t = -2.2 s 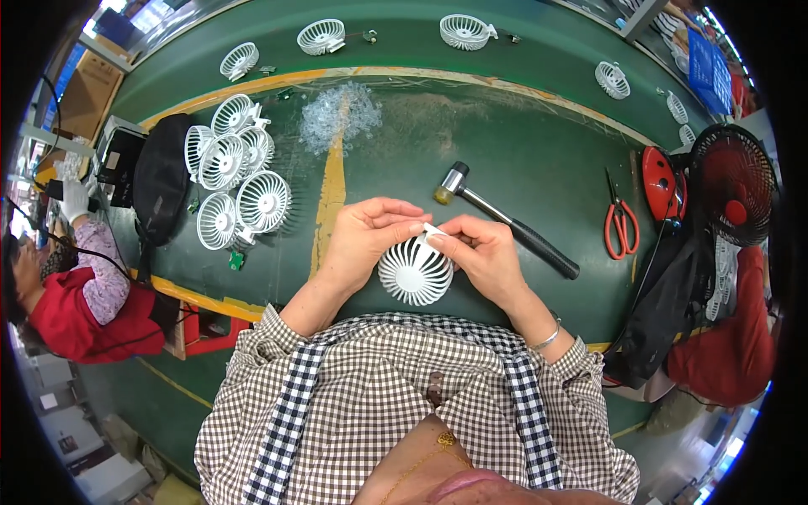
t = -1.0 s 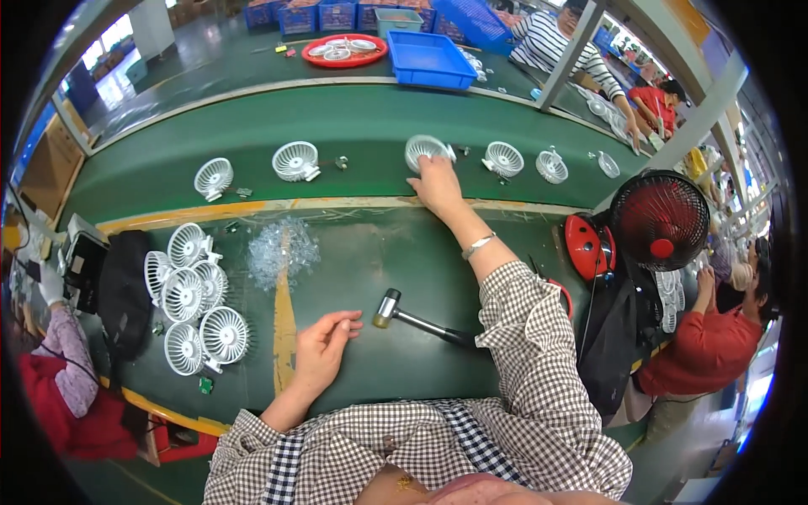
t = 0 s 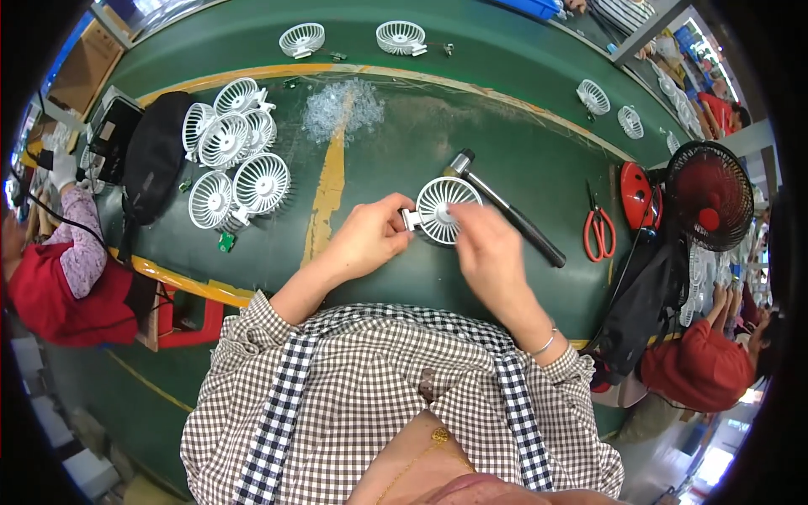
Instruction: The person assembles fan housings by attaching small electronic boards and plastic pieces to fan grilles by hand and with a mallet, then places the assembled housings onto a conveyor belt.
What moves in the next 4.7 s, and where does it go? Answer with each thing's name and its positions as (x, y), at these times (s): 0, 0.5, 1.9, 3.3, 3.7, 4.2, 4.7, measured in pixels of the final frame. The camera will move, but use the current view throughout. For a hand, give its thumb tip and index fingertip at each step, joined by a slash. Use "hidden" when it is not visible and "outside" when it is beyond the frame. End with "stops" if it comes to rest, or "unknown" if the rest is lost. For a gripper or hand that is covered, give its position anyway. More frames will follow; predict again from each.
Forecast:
white fan grille: (447, 210) (443, 203) (421, 171) (404, 241) (407, 248) (411, 253) (406, 258)
black-handled mallet: (502, 206) (502, 206) (502, 206) (518, 207) (486, 224) (497, 219) (497, 219)
left hand: (406, 236)/(411, 211) (411, 241)/(407, 229) (405, 215)/(421, 221) (423, 250)/(412, 216) (417, 237)/(414, 219) (412, 220)/(413, 215) (343, 147)/(343, 138)
right hand: (456, 233)/(449, 215) (438, 212)/(438, 212) (438, 236)/(437, 221) (504, 221)/(512, 190) (455, 236)/(462, 214) (431, 238)/(437, 229) (426, 234)/(425, 234)

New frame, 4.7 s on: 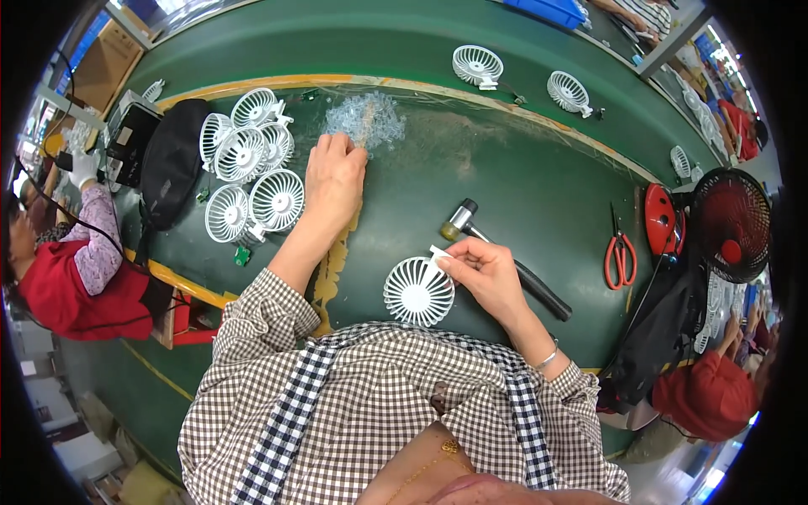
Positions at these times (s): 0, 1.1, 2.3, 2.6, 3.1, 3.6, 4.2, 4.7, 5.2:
white fan grille: (419, 290) (433, 294) (594, 59) (623, 116) stops
white fan grille: (477, 64) (477, 64) (477, 64) (558, 76) (407, 251) (452, 227) (457, 222) (456, 222) (446, 219)
left hand: (362, 165)/(362, 156) (436, 259)/(443, 253) (350, 168)/(353, 157) (349, 171)/(363, 153) (384, 235)/(389, 222) (434, 258)/(426, 211) (418, 254)/(417, 243) (413, 259)/(414, 265) (425, 260)/(440, 263)
right hand: (442, 260)/(442, 258) (446, 269)/(449, 262) (577, 94)/(570, 85) (557, 116)/(553, 109) (425, 305)/(410, 281) (475, 257)/(465, 243) (449, 228)/(446, 223) (450, 232)/(445, 228) (445, 261)/(438, 249)

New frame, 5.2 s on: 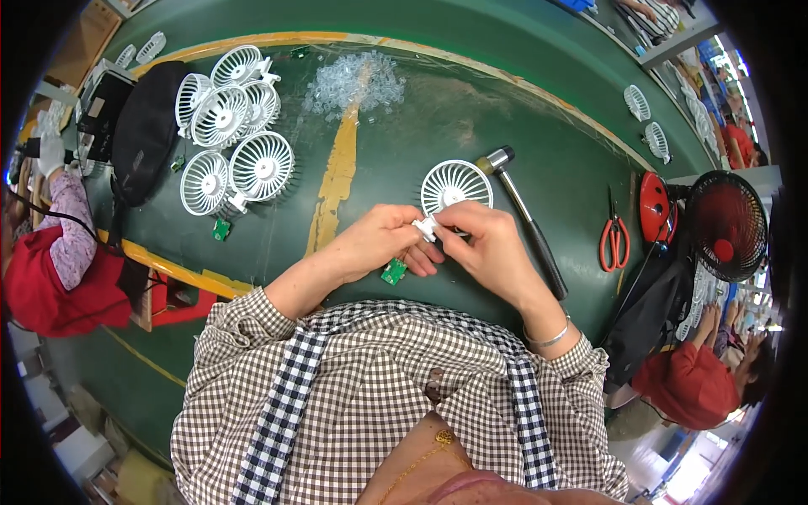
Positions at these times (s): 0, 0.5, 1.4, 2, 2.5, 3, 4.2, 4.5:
white fan grille: (456, 192) (455, 182) (429, 250) (418, 249) (435, 271) (443, 278) (451, 283) (463, 281)
black-handled mallet: (526, 217) (526, 217) (526, 217) (572, 238) (547, 235) stops
left hand: (422, 233)/(437, 236) (424, 213)/(432, 222) (424, 239)/(416, 216) (434, 253)/(424, 210) (431, 246)/(432, 230) (427, 248)/(436, 239) (428, 229)/(431, 206) (433, 233)/(435, 210)
right hand: (443, 234)/(437, 222) (455, 225)/(452, 209) (447, 227)/(450, 236) (528, 234)/(542, 208) (462, 254)/(471, 239) (449, 261)/(453, 244) (446, 250)/(440, 242) (449, 246)/(446, 240)

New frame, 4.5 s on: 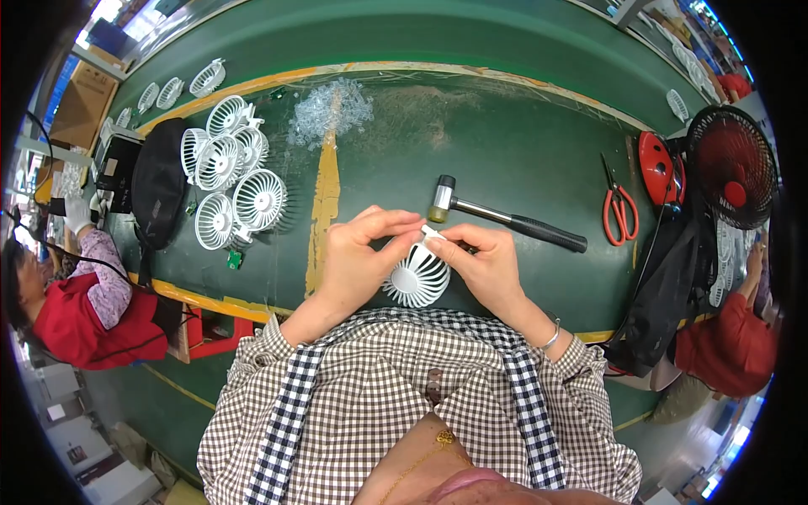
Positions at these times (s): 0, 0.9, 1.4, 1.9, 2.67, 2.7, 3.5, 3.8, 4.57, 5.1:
white fan grille: (415, 271) (477, 114) (669, 102) stops
white fan grille: (220, 162) (217, 161) (205, 153) (377, 251) (434, 195) (434, 196) (435, 198) (433, 198) (425, 183) (397, 258)
left hand: (414, 236)/(413, 214) (230, 185)/(219, 169) (219, 195)/(214, 187) (381, 279)/(358, 217) (407, 244)/(403, 224) (407, 244)/(403, 225) (403, 239)/(415, 239) (402, 243)/(423, 239) (416, 220)/(430, 231) (395, 225)/(384, 225)
right hand: (432, 245)/(431, 241) (492, 93)/(496, 89) (426, 139)/(422, 127) (395, 217)/(380, 209) (427, 235)/(419, 216) (424, 231)/(418, 214) (429, 209)/(426, 202) (423, 245)/(418, 229) (431, 239)/(435, 233) (426, 231)/(432, 231)

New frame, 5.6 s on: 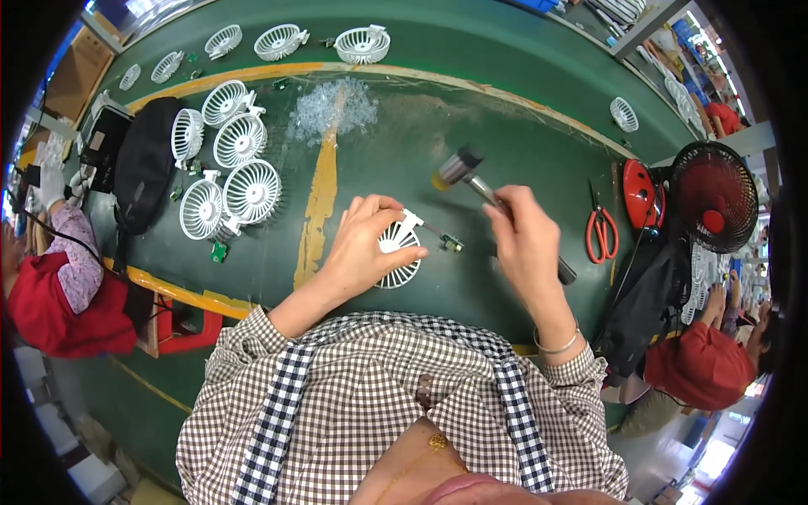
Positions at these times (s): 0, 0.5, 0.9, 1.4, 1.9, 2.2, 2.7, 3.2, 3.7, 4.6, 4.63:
white fan grille: (393, 252) (398, 262) (418, 275) (432, 264) (443, 255) (444, 265) (466, 267) (600, 86) stops
white fan grille: (361, 45) (361, 45) (361, 45) (361, 45) (361, 45) (361, 45) (361, 45) (361, 45) (459, 35) (426, 219) (424, 219)
black-handled mallet: (501, 208) (488, 233) (510, 210) stops
left hand: (416, 254)/(401, 220) (408, 246)/(404, 227) (403, 235)/(406, 226) (372, 149)/(363, 137) (395, 199)/(400, 191) (413, 224)/(418, 215) (422, 229)/(428, 216) (392, 193)/(394, 191) (371, 183)/(371, 160) (394, 241)/(382, 210) (393, 242)/(380, 211)
right hand: (498, 209)/(505, 192) (454, 247)/(462, 215) (431, 252)/(440, 246) (427, 242)/(426, 241) (438, 234)/(433, 229) (433, 239)/(429, 232) (445, 237)/(442, 237) (527, 68)/(531, 60) (465, 104)/(464, 96) (464, 217)/(451, 194) (453, 231)/(444, 207)

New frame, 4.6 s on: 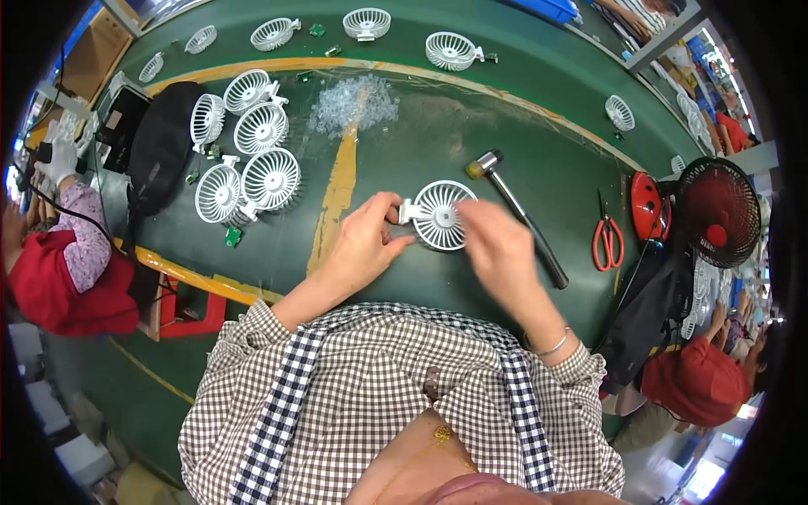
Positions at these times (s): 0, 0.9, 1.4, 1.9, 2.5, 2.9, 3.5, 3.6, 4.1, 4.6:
white fan grille: (444, 215) (455, 198) (448, 195) (444, 195) (442, 185) (447, 190) (444, 189) (447, 196) (413, 254) (416, 256)
black-handled mallet: (520, 215) (520, 215) (520, 215) (520, 215) (520, 215) (520, 215) (520, 215) (520, 215) (520, 215) (474, 255)
left hand: (406, 240)/(395, 208) (410, 236)/(401, 237) (411, 232)/(418, 234) (417, 241)/(432, 241) (419, 223)/(424, 235) (417, 225)/(429, 236) (419, 228)/(414, 241) (415, 227)/(414, 248) (419, 260)/(407, 227) (424, 257)/(415, 223)
right hand: (466, 231)/(459, 207) (442, 203)/(438, 199) (439, 208)/(437, 203) (441, 218)/(439, 213) (447, 234)/(443, 218) (426, 248)/(436, 239) (441, 253)/(431, 238) (435, 256)/(431, 246) (475, 216)/(482, 204) (481, 261)/(474, 235)

